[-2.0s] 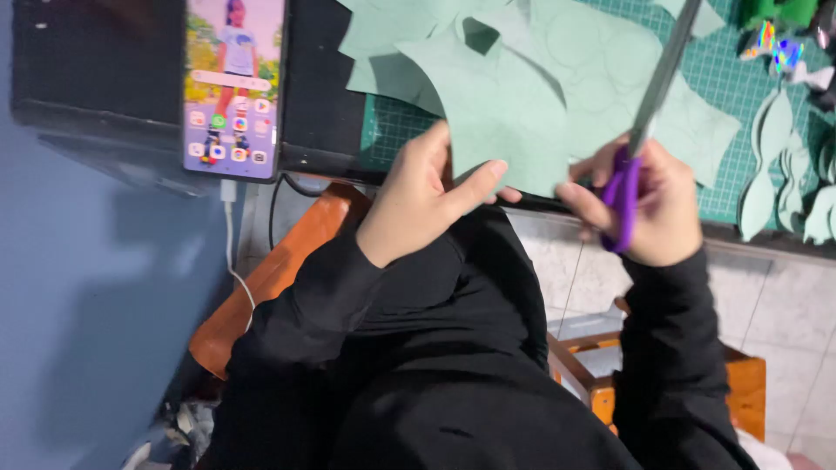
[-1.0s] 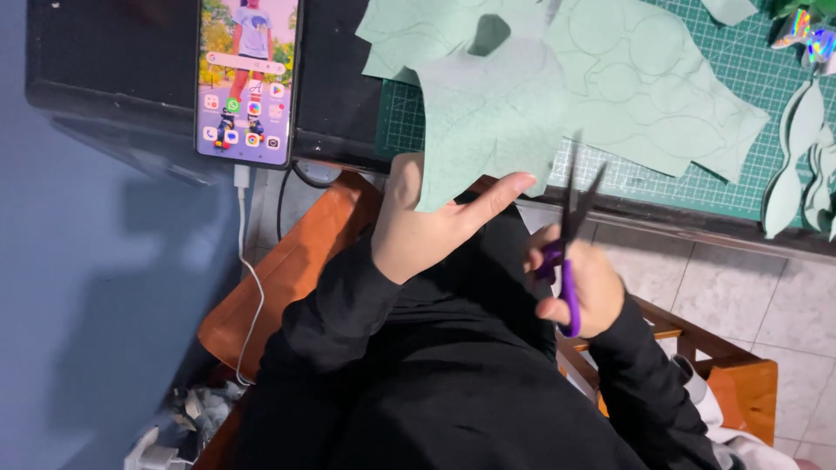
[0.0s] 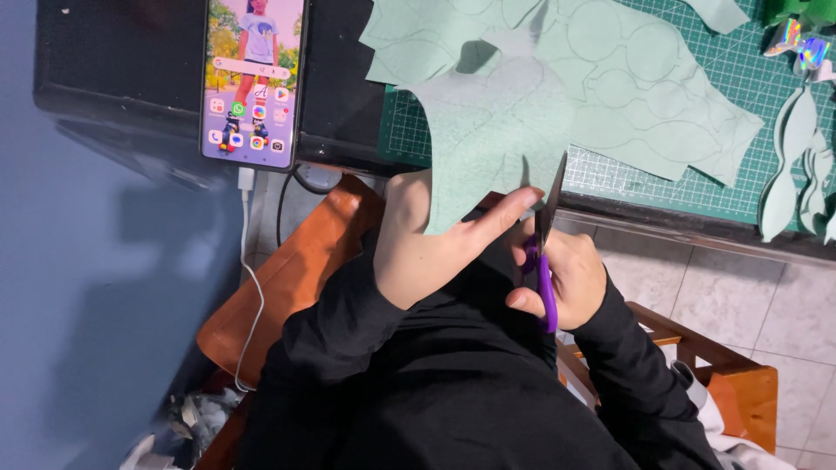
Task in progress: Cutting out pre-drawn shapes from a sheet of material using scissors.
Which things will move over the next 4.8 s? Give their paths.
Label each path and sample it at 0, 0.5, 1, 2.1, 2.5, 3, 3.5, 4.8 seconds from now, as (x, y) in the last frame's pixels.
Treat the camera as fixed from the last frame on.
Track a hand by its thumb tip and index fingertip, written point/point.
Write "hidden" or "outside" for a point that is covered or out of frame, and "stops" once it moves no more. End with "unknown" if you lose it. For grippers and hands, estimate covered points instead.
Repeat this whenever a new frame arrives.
pale green piece with traced shapes: (496, 137) (500, 129) (514, 136) (513, 140) (510, 138) (519, 140) (533, 139) (531, 145)
left hand: (514, 212)/(531, 191) (532, 197)/(518, 180) (545, 205)/(537, 202) (540, 225)/(517, 211) (527, 200)/(510, 187) (528, 208)/(519, 169) (531, 220)/(517, 162) (519, 236)/(512, 111)
right hand: (507, 300)/(527, 262) (507, 304)/(522, 270) (511, 313)/(513, 259) (520, 317)/(525, 285) (515, 316)/(528, 287) (527, 315)/(537, 288) (543, 318)/(541, 280) (532, 317)/(553, 289)

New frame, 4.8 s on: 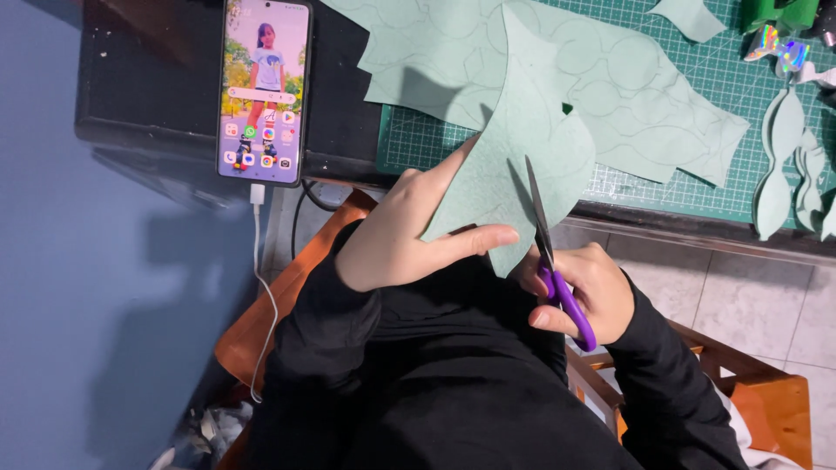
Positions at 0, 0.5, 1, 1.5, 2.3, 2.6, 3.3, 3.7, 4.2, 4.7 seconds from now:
purple-handled scissors: (547, 261) (543, 260) (547, 257) (547, 258) (546, 243) (548, 269) (552, 281) (561, 267) (574, 193) (578, 192)
pale green piece with traced shapes: (516, 159) (512, 161) (527, 155) (534, 162) (533, 155) (536, 156) (533, 164) (539, 161) (550, 177) (551, 177)
left hand: (509, 243)/(498, 130) (498, 204)/(466, 152) (516, 213)/(501, 132) (520, 220)/(518, 118) (528, 214)/(480, 176) (522, 196)/(470, 215) (518, 194)/(523, 179) (541, 181)/(520, 155) (542, 191)/(533, 106) (541, 193)/(530, 107)
right hand: (529, 322)/(551, 296) (521, 316)/(544, 290) (529, 316)/(545, 285) (519, 297)/(527, 272) (508, 277)/(515, 275) (510, 271)/(516, 252) (514, 277)/(514, 255) (520, 271)/(521, 263) (536, 280)/(533, 241) (527, 271)/(522, 250)

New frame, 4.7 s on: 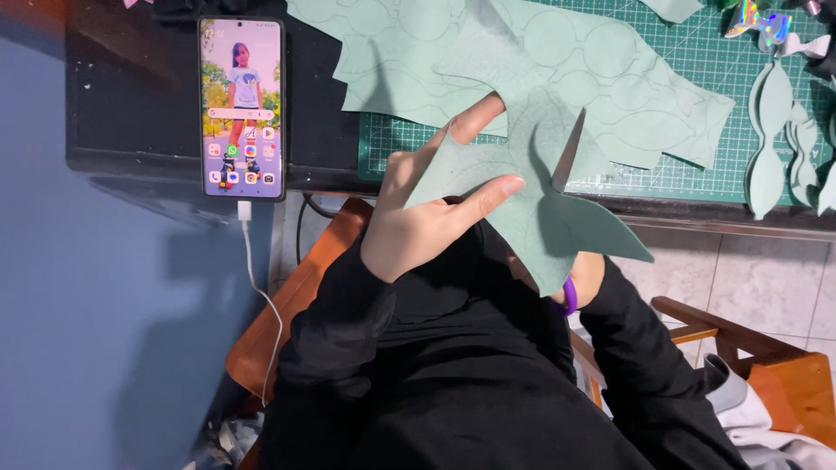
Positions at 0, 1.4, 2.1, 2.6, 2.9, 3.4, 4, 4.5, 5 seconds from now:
purple-handled scissors: (562, 180) (572, 178) (564, 185) (563, 197) (563, 204) (553, 216) stops
pale green piece with traced shapes: (522, 170) (530, 179) (525, 177) (519, 182) (515, 178) (511, 185) (511, 191) (510, 192) (504, 188)
left hand: (514, 186)/(494, 102) (526, 199)/(497, 115) (520, 199)/(487, 103) (518, 207)/(488, 110) (518, 198)/(489, 102) (516, 193)/(486, 101) (514, 191)/(488, 99) (513, 199)/(490, 104) (518, 192)/(494, 90)
right hand: (518, 264)/(511, 243) (515, 272)/(506, 259) (517, 278)/(510, 245) (530, 261)/(525, 242) (531, 275)/(525, 249) (529, 276)/(512, 237) (532, 270)/(539, 240) (530, 269)/(539, 246) (527, 260)/(540, 249)

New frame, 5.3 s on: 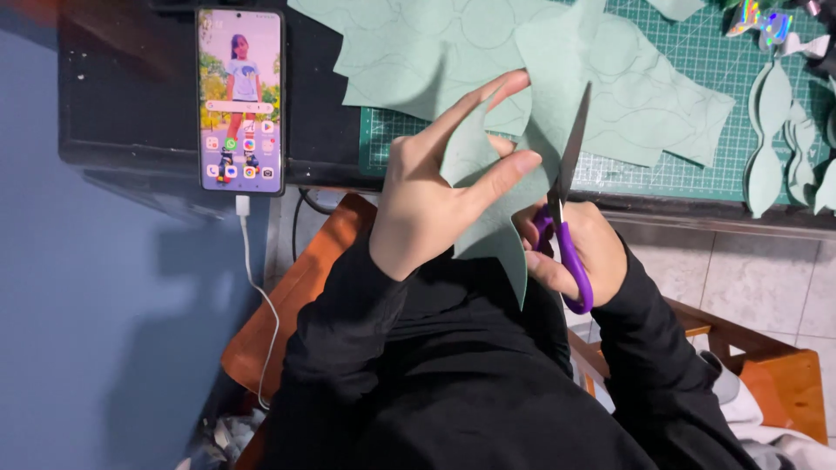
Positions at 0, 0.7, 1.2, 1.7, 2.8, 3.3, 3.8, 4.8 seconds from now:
purple-handled scissors: (556, 211) (561, 216) (556, 211) (549, 211) (541, 198) (519, 201) (567, 197) outside
pale green piece with traced shapes: (507, 185) (508, 193) (505, 197) (503, 198) (432, 175) (418, 178) (405, 190) (461, 283)
left hand: (531, 163)/(517, 76) (530, 176)/(503, 86) (534, 178)/(506, 86) (535, 178)/(506, 77) (484, 157)/(499, 29) (455, 163)/(450, 52) (442, 176)/(438, 53) (474, 296)/(483, 298)
right hand: (528, 259)/(538, 245) (538, 265)/(545, 249) (525, 252)/(529, 241) (517, 242)/(523, 234) (526, 254)/(555, 241) (511, 251)/(540, 241) (542, 235)/(560, 218) outside

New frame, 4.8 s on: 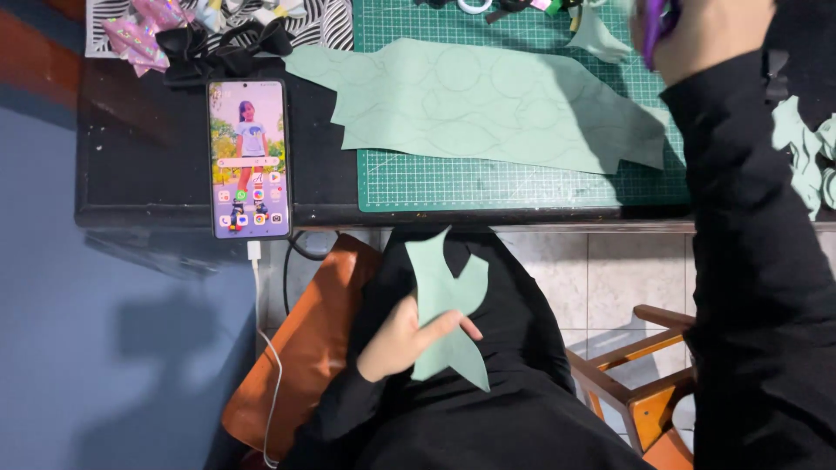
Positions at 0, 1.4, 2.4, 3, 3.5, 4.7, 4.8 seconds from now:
purple-handled scissors: (656, 20) (567, 199) (493, 255) (497, 257) (500, 258) (507, 260) (509, 260)
pale green piece with traced shapes: (445, 307) (464, 154) (447, 142) (451, 145) (446, 150) (452, 145) (452, 145)
left hand: (458, 317)/(467, 318) (474, 218)/(457, 182) (466, 210)/(442, 154) (472, 216)/(444, 159) (478, 220)/(445, 165) (482, 228)/(466, 225) (480, 228)/(464, 224)
right hand: (633, 14)/(658, 11) (499, 220)/(539, 229) (482, 307)/(486, 281) (478, 308)/(489, 283) (481, 312)/(484, 283) (494, 315)/(501, 293) (494, 316)/(503, 295)

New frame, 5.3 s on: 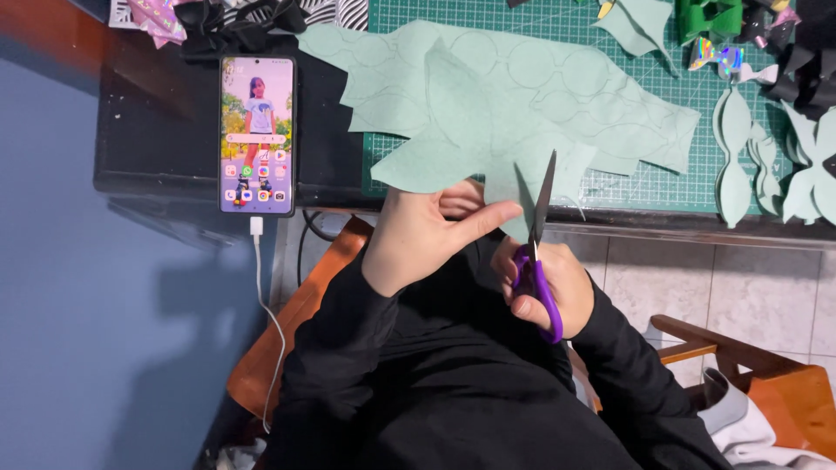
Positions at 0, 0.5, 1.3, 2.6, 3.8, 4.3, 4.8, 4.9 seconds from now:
purple-handled scissors: (534, 251) (538, 262) (536, 264) (539, 262) (646, 210) (603, 234) (612, 253) (598, 260)
pale green piece with traced shapes: (486, 136) (488, 148) (491, 168) (495, 183) (482, 216) (504, 192) (501, 199) (501, 203)
left hand: (510, 214)/(491, 207) (508, 224)/(494, 208) (503, 229)/(482, 223) (505, 231)/(486, 221) (434, 199)/(480, 208) (495, 208)/(500, 206) (501, 204)/(501, 204) (501, 203)/(501, 193)
right hand: (514, 309)/(520, 286) (519, 319)/(537, 295) (519, 323)/(535, 294) (527, 319)/(555, 293) (578, 226)/(587, 222) (536, 243)/(551, 234) (549, 277)/(560, 258) (549, 287)/(559, 270)

